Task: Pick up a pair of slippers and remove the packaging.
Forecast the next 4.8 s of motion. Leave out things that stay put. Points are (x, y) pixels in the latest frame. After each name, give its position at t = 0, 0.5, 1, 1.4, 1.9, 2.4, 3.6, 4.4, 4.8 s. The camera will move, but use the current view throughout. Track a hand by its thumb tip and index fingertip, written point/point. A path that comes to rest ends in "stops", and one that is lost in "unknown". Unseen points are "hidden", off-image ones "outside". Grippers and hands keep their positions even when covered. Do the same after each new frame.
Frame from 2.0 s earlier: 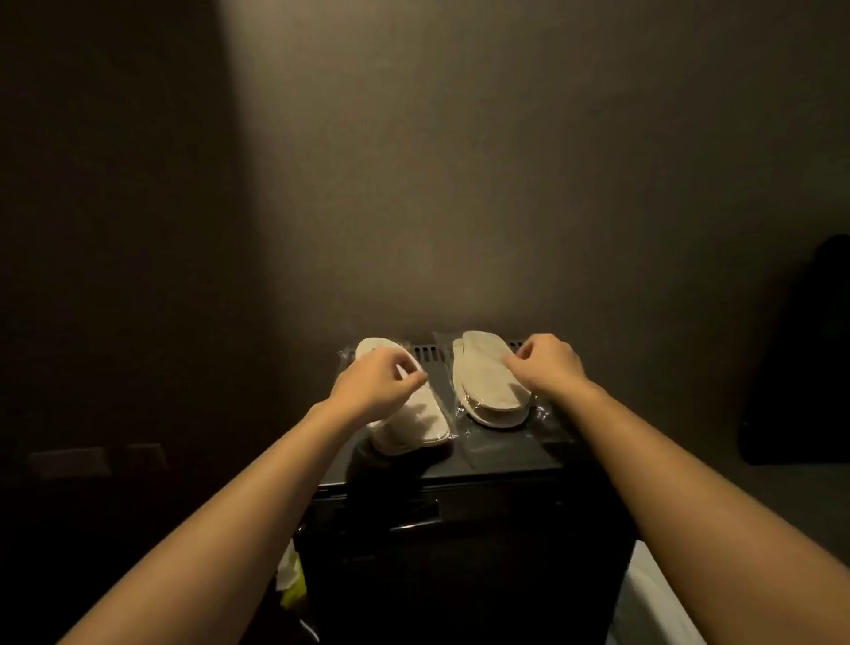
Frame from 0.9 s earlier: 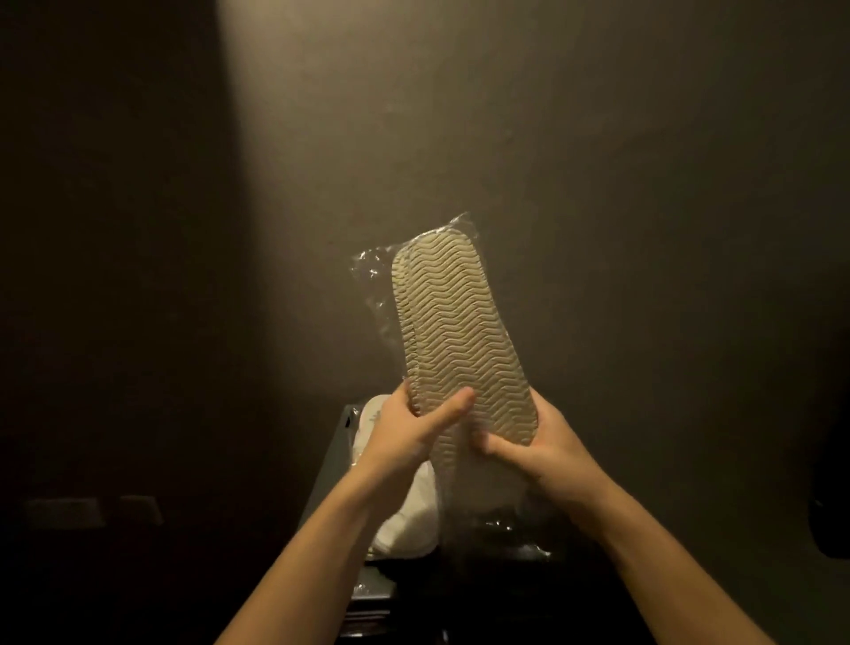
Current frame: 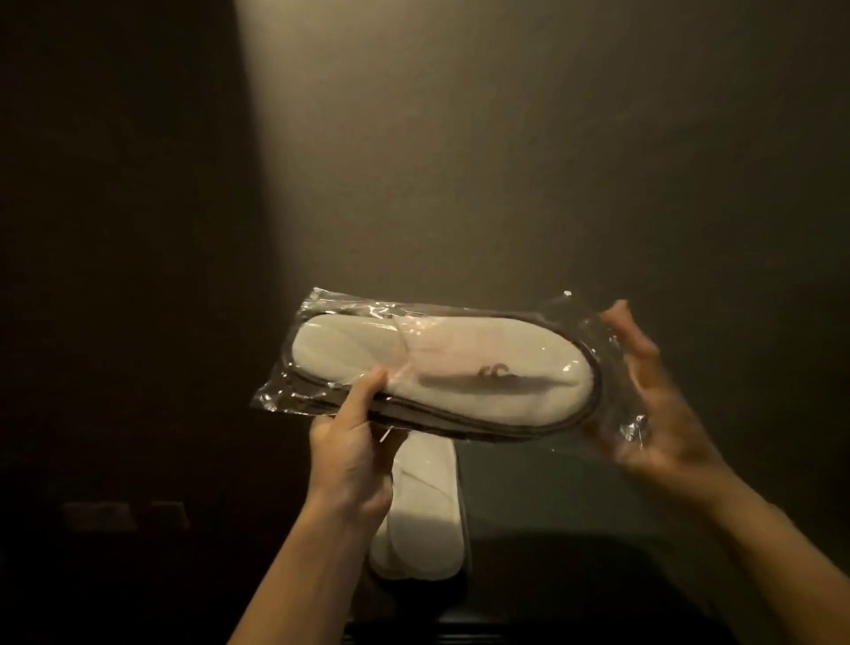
white slippers with dark trim: (444, 374) (464, 392) (410, 353) (508, 405) (504, 420) (487, 394) (464, 363) (409, 381) (419, 384)
clear plastic wrapper: (448, 372) (460, 384) (407, 349) (523, 414) (497, 412) (483, 405) (476, 365) (415, 382) (423, 383)
left hand: (387, 372)/(385, 373) (414, 411)/(426, 395) (421, 384)/(405, 350) (476, 389)/(468, 332) (434, 388)/(441, 369) (462, 366)/(482, 368) (493, 384)/(500, 381) (423, 400)/(422, 369) (442, 411)/(446, 387)
right hand: (575, 422)/(589, 322) (570, 391)/(558, 371) (605, 359)/(595, 356) (560, 472)/(561, 380) (613, 498)/(585, 404) (548, 488)/(541, 451) (527, 380)/(504, 381) (575, 389)/(555, 376) (561, 393)/(544, 384)

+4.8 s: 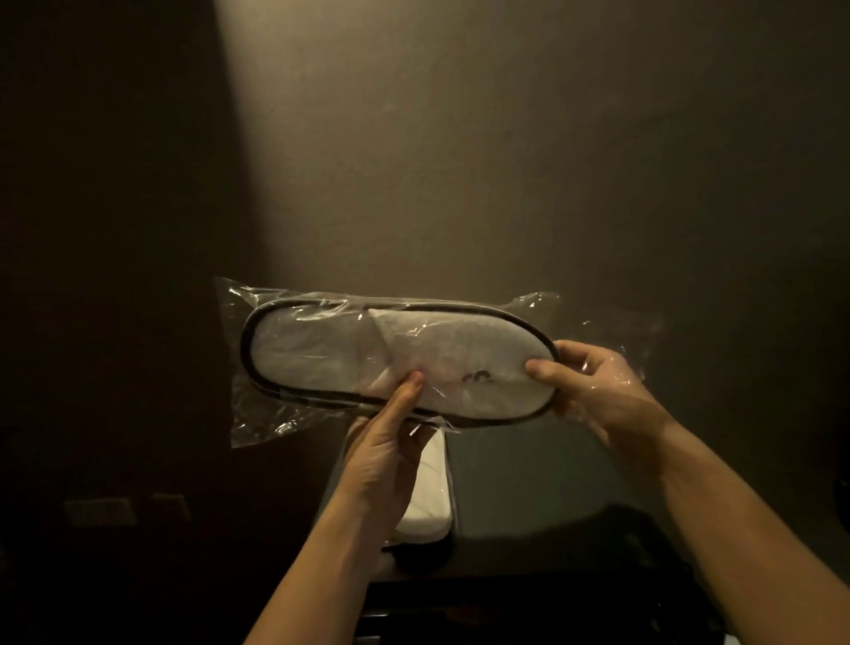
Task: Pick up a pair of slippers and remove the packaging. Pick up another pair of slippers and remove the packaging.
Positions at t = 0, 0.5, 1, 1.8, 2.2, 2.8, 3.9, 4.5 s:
white slippers with dark trim: (401, 362) (428, 368) (443, 376) (483, 371) (535, 348) (498, 419) (506, 420) (514, 450)
clear plastic wrapper: (405, 360) (403, 362) (409, 355) (356, 310) (338, 351) (566, 498) (523, 475) (540, 466)
left hand: (423, 386)/(426, 364) (444, 383)/(451, 376) (468, 385)/(470, 388) (413, 361)/(405, 361) (386, 391)/(367, 363) (460, 457)/(499, 413) (504, 421)/(488, 430) (513, 442)/(482, 430)
right hand: (532, 366)/(518, 360) (527, 374)/(521, 380) (533, 391)/(525, 391) (563, 388)/(555, 385) (632, 318)/(626, 323) (485, 293)/(492, 311) (522, 434)/(531, 442) (519, 453)/(544, 446)

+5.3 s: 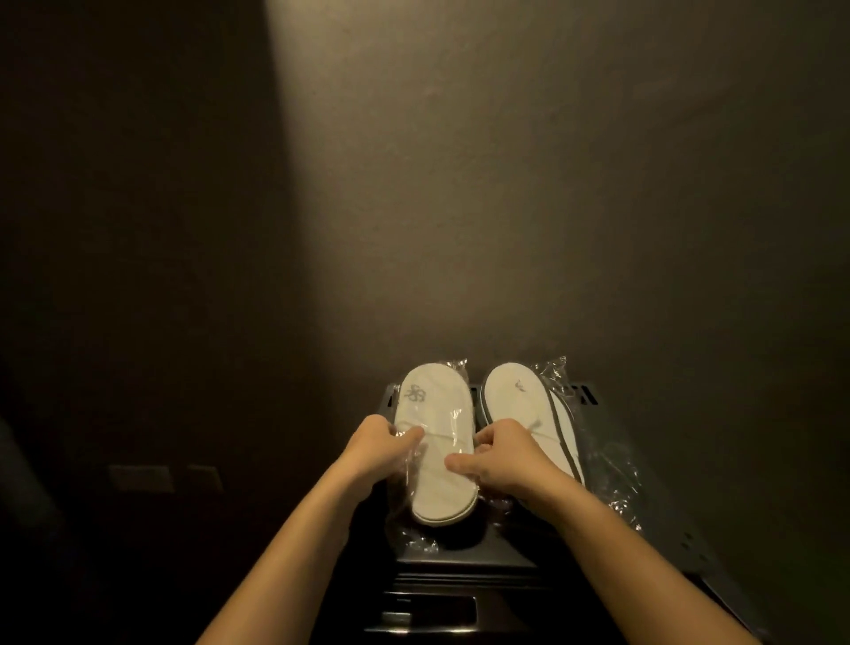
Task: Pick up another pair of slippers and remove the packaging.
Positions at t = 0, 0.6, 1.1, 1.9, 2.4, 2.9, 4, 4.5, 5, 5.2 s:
all-white slippers with flower logo: (437, 439) (433, 322) (368, 297) (429, 323) (492, 326) (433, 328) (519, 325) (431, 355) (426, 360) (433, 360)
clear plastic wrapper: (434, 446) (429, 315) (366, 296) (423, 321) (473, 325) (418, 329) (518, 318) (419, 358) stops
left hand: (421, 429)/(408, 453) (440, 376)/(412, 342) (420, 338)/(423, 341) (460, 360)/(471, 351) (378, 359)/(437, 353) (417, 357)/(425, 348) (389, 327)/(425, 342) (388, 360)/(390, 351) (376, 377)/(365, 360) (376, 365)/(376, 348)
right hand: (445, 464)/(463, 461) (458, 390)/(466, 363) (562, 349)/(546, 346) (530, 359)/(520, 357) (587, 353)/(585, 324) (621, 347)/(612, 327) (580, 387)/(627, 334) (578, 396)/(581, 341) (567, 364)/(549, 359) (546, 375)/(535, 364)

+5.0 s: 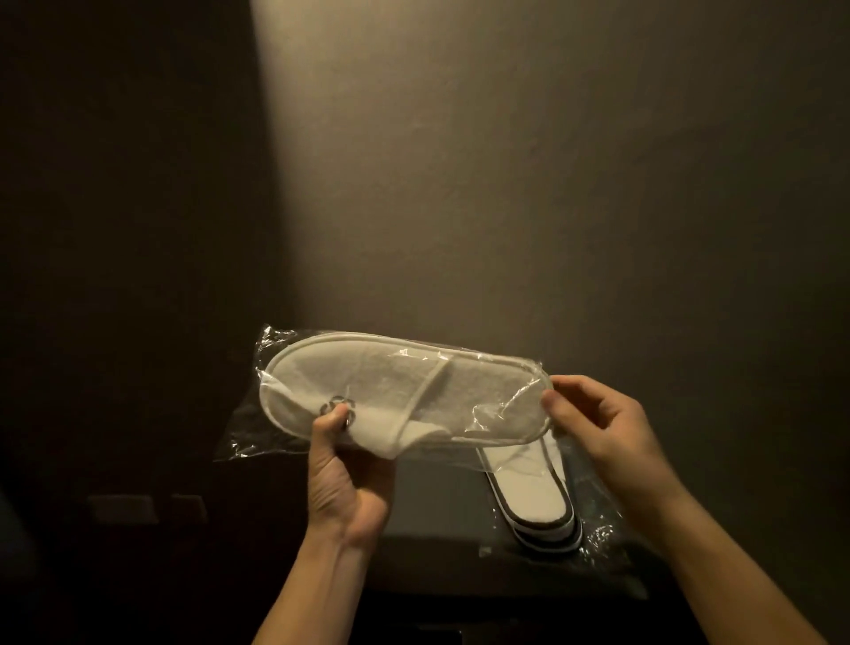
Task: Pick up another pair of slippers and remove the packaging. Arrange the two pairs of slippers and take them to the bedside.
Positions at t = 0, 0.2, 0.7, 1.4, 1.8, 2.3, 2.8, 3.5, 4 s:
white slippers with dark trim: (529, 479) (529, 479) (529, 479) (529, 479) (529, 479) (529, 479) (529, 479) (529, 479) (509, 462)
all-white slippers with flower logo: (406, 394) (415, 391) (412, 390) (447, 383) (488, 393) (457, 379) (414, 422) (425, 466) (427, 468)
clear plastic wrapper: (393, 396) (398, 393) (375, 382) (331, 350) (287, 367) (359, 382) (376, 433) (398, 464) (398, 464)
left hand: (359, 409)/(349, 390) (360, 396)/(361, 378) (415, 403)/(423, 406) (405, 381)/(400, 375) (349, 381)/(334, 379) (414, 454)/(406, 408) (419, 445)/(414, 430) (423, 468)/(393, 430) (427, 471)/(394, 465)
right hand: (546, 392)/(530, 386) (526, 404)/(517, 391) (528, 408)/(530, 394) (536, 410)/(531, 400) (579, 412)/(571, 406) (503, 444)/(487, 440) (450, 486)/(458, 477) (526, 461)/(571, 495) (503, 491)/(551, 489)

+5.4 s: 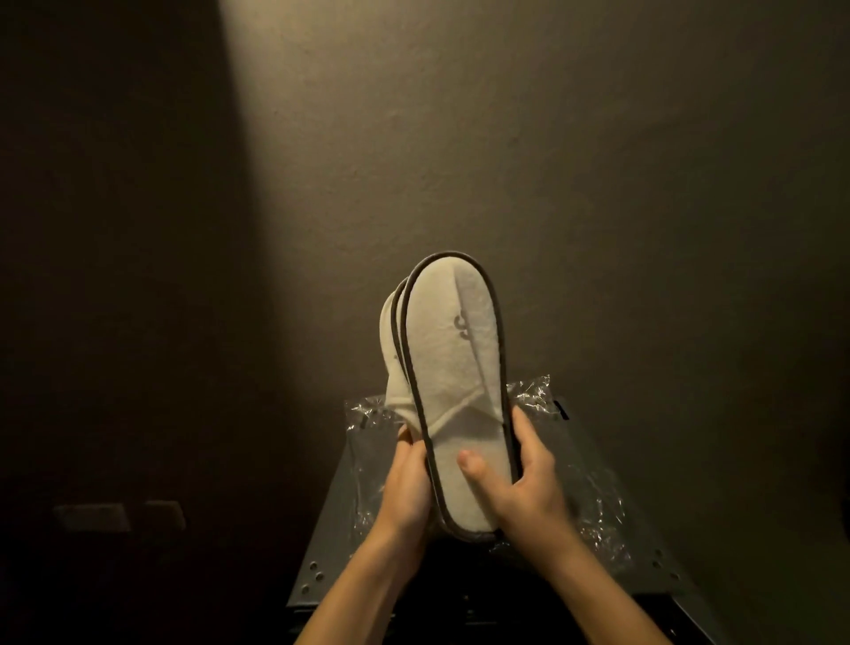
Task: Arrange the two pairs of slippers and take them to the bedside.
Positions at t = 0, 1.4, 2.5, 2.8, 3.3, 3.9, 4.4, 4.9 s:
white slippers with dark trim: (457, 395) (479, 409) (533, 358) (581, 409) (645, 579) hidden hidden hidden
all-white slippers with flower logo: (397, 372) (457, 290) (438, 290) (448, 309) (451, 334) hidden hidden hidden
left hand: (445, 430)/(449, 421) (482, 392)/(450, 359) (499, 346)/(434, 286) (518, 363)/(454, 311) (529, 399)/(479, 360) outside unknown
right hand: (458, 454)/(480, 408) (467, 445)/(489, 395) (509, 352)/(532, 313) (531, 358)/(534, 318) (526, 423)/(544, 375) outside/(61, 531) unknown

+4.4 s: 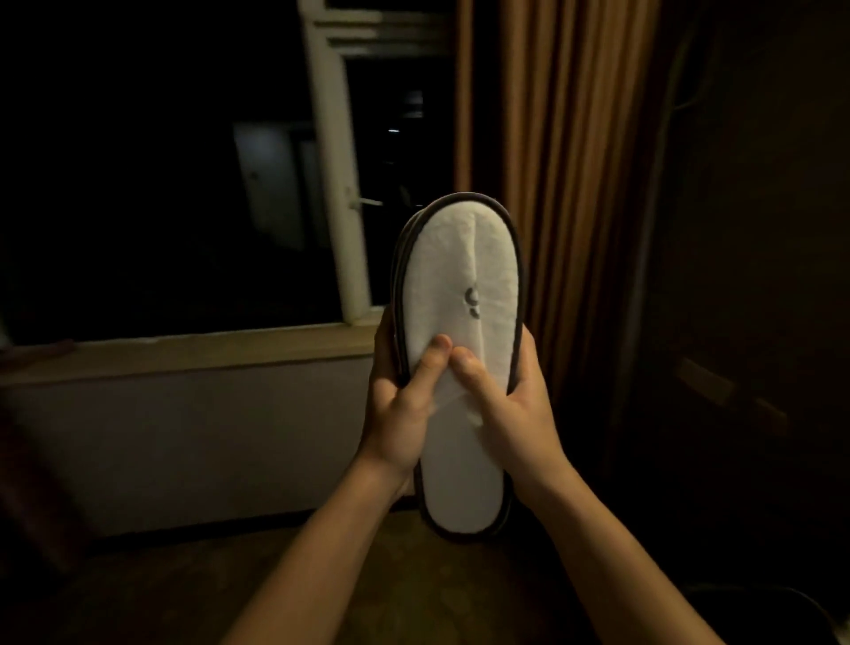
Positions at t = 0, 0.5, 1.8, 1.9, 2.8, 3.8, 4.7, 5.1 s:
white slippers with dark trim: (461, 366) outside outside outside outside (162, 382) (172, 388) (173, 385)
left hand: (455, 337)/(445, 330) outside outside outside outside (156, 366)/(110, 394) (181, 398)/(147, 396) (164, 381)/(141, 394)
right hand: (456, 356)/(485, 306) outside/(11, 335) outside outside (1, 342)/outside (159, 375)/(143, 373) (146, 345)/(120, 339) (142, 348)/(127, 340)

